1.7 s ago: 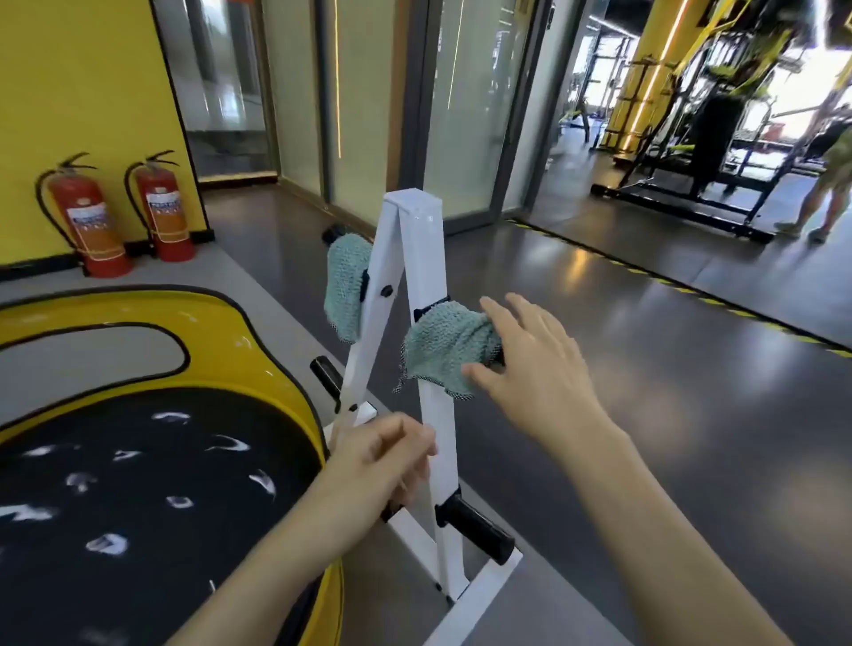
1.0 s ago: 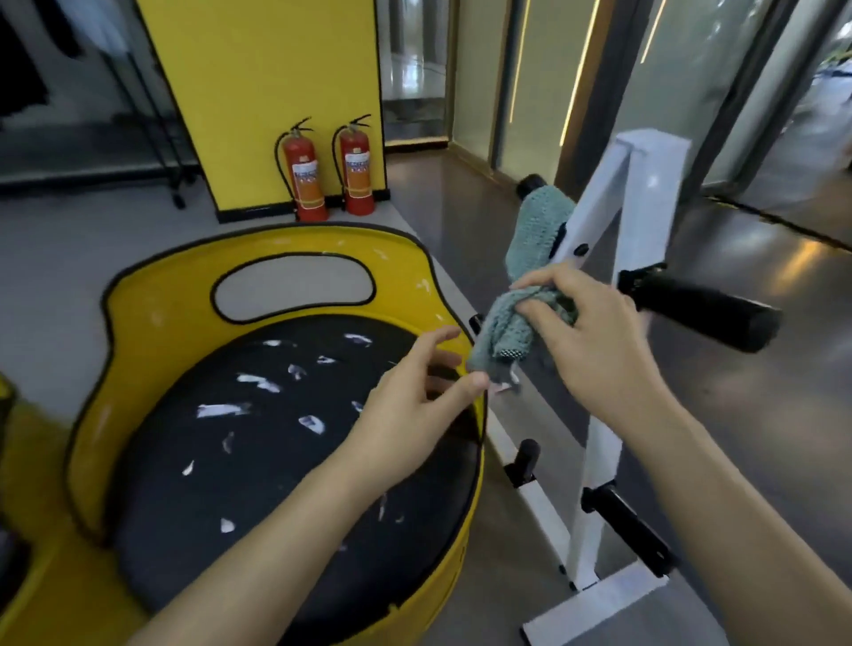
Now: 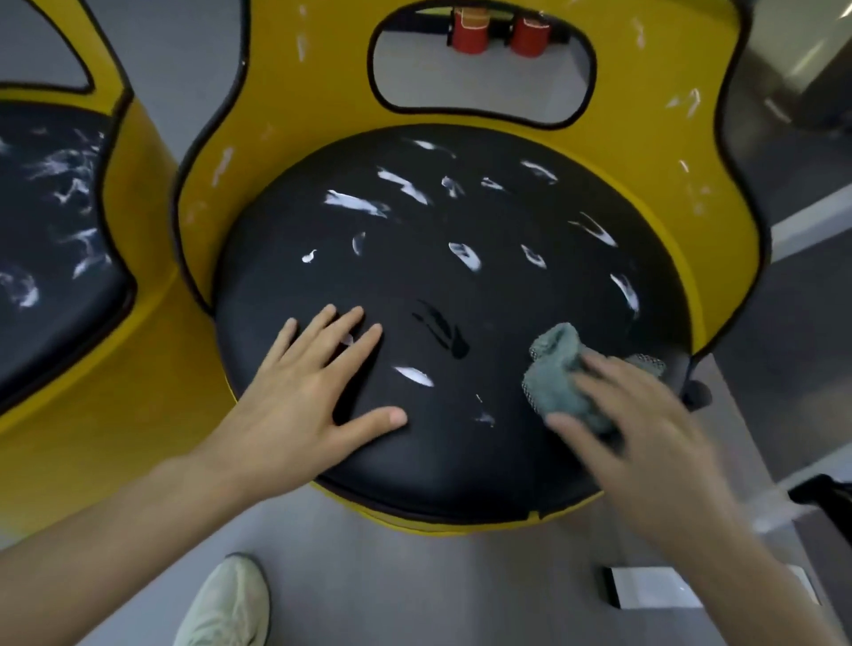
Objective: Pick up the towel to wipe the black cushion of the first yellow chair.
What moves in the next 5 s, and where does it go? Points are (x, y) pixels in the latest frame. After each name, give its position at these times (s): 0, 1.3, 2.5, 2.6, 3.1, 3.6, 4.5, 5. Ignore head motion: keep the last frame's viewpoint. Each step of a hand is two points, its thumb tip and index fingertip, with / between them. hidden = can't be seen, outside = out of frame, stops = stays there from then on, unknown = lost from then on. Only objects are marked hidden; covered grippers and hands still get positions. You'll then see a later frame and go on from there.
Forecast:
teal towel: (570, 378) (496, 405) (505, 356) (536, 319) (530, 340) (509, 341) (453, 356) (459, 347)
left hand: (403, 405)/(381, 315) (432, 412)/(381, 314) (428, 409)/(391, 321) (429, 410)/(391, 320) (431, 410)/(389, 315) (431, 409)/(388, 314) (380, 393)/(289, 290) (380, 391)/(291, 293)
right hand: (557, 407)/(569, 372) (491, 445)/(485, 394) (494, 392)/(494, 350) (521, 349)/(523, 313) (519, 370)/(528, 333) (501, 372)/(505, 330) (445, 389)/(444, 349) (455, 372)/(446, 339)

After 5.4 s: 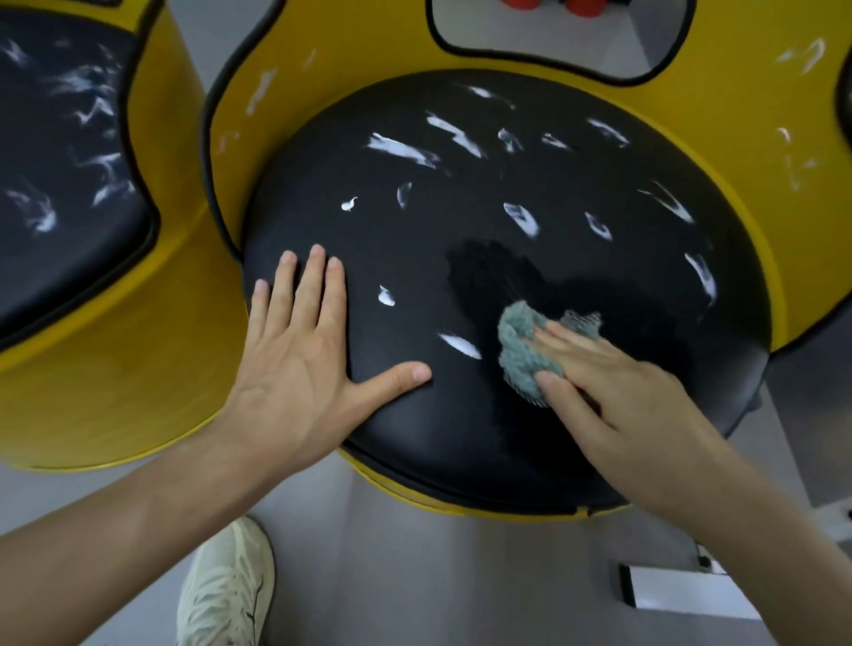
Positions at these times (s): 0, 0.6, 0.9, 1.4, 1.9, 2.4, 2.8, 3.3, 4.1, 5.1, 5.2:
teal towel: (537, 349) (637, 302) (526, 333) (520, 383) (481, 390) (463, 352) (448, 255) (444, 257) (449, 272) (453, 274) (437, 243)
left hand: (428, 359)/(332, 246) (430, 356)/(336, 243) (432, 356)/(336, 242) (430, 360)/(337, 242) (424, 354)/(338, 244) (423, 352)/(337, 245) (412, 341)/(337, 242) (393, 298)/(344, 224) (407, 310)/(350, 224) (414, 344)/(330, 221) (416, 344)/(331, 221)
right hand: (542, 371)/(512, 328) (623, 327)/(621, 281) (524, 368)/(514, 338) (524, 421)/(512, 384) (480, 434)/(475, 385) (461, 397)/(456, 358) (434, 281)/(436, 243) (432, 285)/(432, 249) (442, 306)/(445, 275) (440, 301)/(434, 264) (423, 266)/(419, 228)

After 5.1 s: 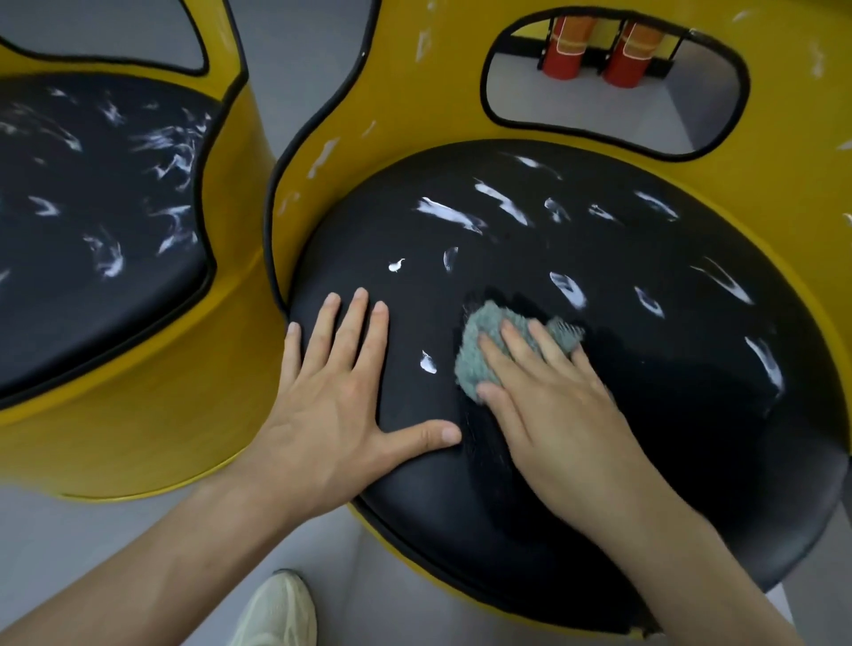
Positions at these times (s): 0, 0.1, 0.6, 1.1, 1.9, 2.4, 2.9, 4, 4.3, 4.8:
teal towel: (499, 346) (484, 312) (486, 307) (482, 327) (495, 325) (492, 336) (515, 339) (481, 310) (493, 356) (498, 384)
left hand: (460, 425)/(379, 286) (462, 425)/(380, 286) (461, 422)/(377, 284) (460, 422)/(384, 293) (459, 417)/(379, 323) (460, 427)/(381, 294) stops
right hand: (486, 377)/(478, 332) (469, 337)/(465, 295) (475, 332)/(470, 300) (476, 353)/(470, 322) (492, 358)/(488, 328) (496, 375)/(483, 343) (517, 379)/(505, 344) (494, 343)/(480, 311) (495, 396)/(485, 367) (499, 403)/(485, 388)

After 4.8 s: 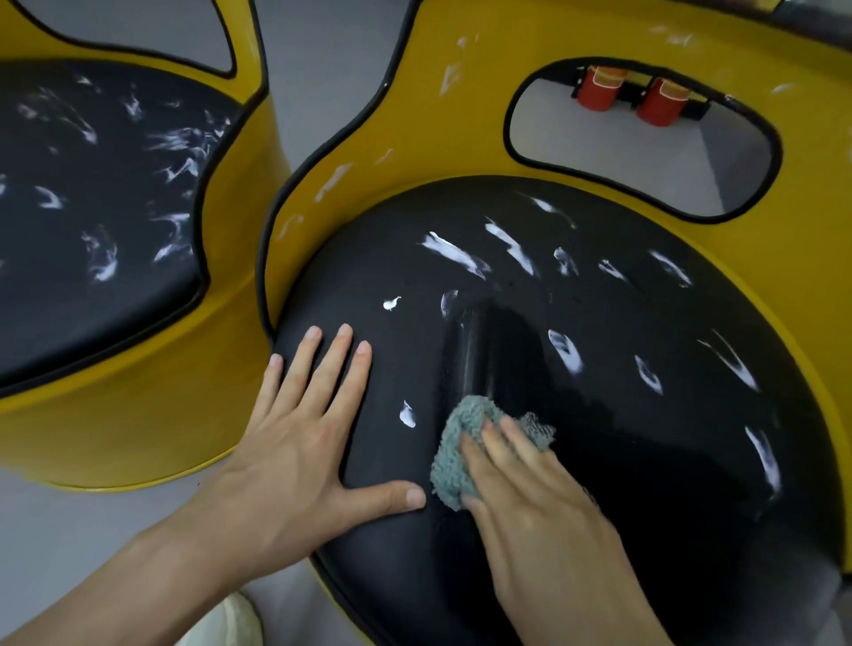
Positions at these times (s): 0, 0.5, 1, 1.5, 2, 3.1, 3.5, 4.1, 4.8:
teal towel: (477, 448) (476, 454) (467, 469) (456, 470) (446, 473) (438, 462) (415, 420) (430, 459) (370, 396)
left hand: (425, 495)/(365, 332) (429, 496)/(364, 329) (428, 498)/(363, 328) (423, 515)/(358, 333) (416, 521)/(338, 326) (376, 464)/(306, 314) (376, 480)/(303, 320) (374, 492)/(295, 323) (361, 464)/(287, 319)
right hand: (473, 473)/(464, 446) (469, 497)/(458, 455) (464, 507)/(447, 466) (458, 504)/(441, 461) (434, 514)/(428, 475) (428, 490)/(422, 448) (406, 458)/(400, 416) (421, 494)/(408, 449) (364, 438)/(362, 398)

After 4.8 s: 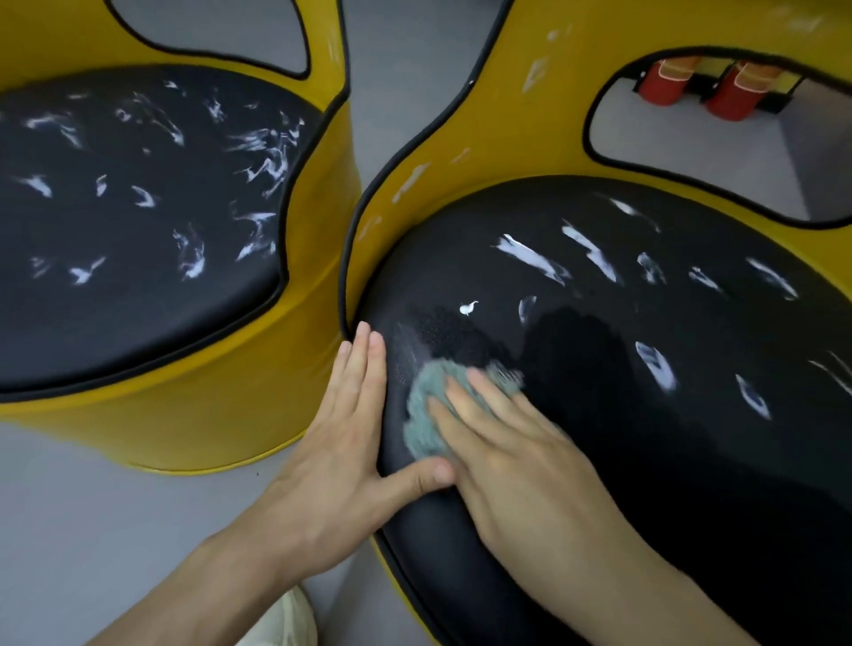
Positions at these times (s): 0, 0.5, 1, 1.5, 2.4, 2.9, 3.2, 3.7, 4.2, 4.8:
teal towel: (449, 404) (530, 537) (527, 547) (419, 363) (661, 543) (648, 601) (647, 547) (711, 572) outside outside
left hand: (457, 479)/(371, 322) (444, 454)/(382, 328) (434, 434)/(383, 327) (362, 381)/(356, 331) (485, 485)/(381, 332) (484, 500)/(414, 343) (456, 445)/(382, 329) (695, 583)/(660, 436) outside/(738, 525) outside
right hand: (445, 448)/(438, 405) (524, 565)/(498, 518) (514, 594)/(506, 534) (424, 413)/(414, 359) (653, 571)/(618, 490) outside/(615, 573) (660, 613)/(640, 536) (721, 636)/(688, 551) outside (818, 582)/(837, 502)

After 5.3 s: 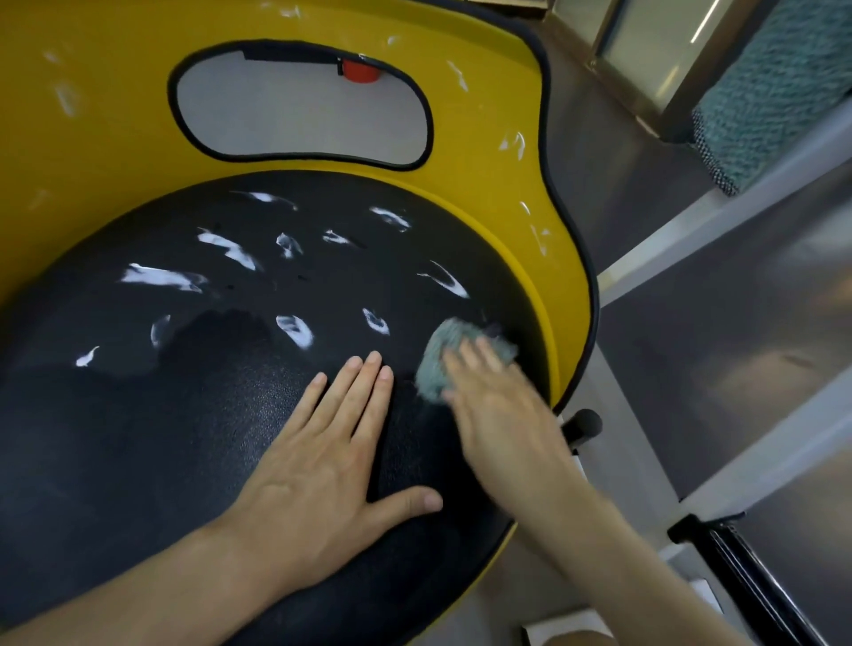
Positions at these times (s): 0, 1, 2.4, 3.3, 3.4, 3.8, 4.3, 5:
teal towel: (457, 358) (453, 364) (476, 333) (474, 339) (464, 349) (451, 360) (403, 422) (457, 367)
left hand: (437, 491)/(385, 377) (429, 499)/(375, 388) (432, 503)/(375, 392) (430, 497)/(373, 390) (427, 499)/(370, 392) (399, 526)/(346, 411) (384, 539)/(333, 415) (386, 539)/(333, 416)
right hand: (454, 387)/(449, 346) (440, 402)/(445, 366) (435, 361)/(470, 307) (454, 367)/(463, 326) (441, 381)/(455, 341) (405, 401)/(439, 339) (387, 459)/(390, 410) (404, 421)/(430, 348)

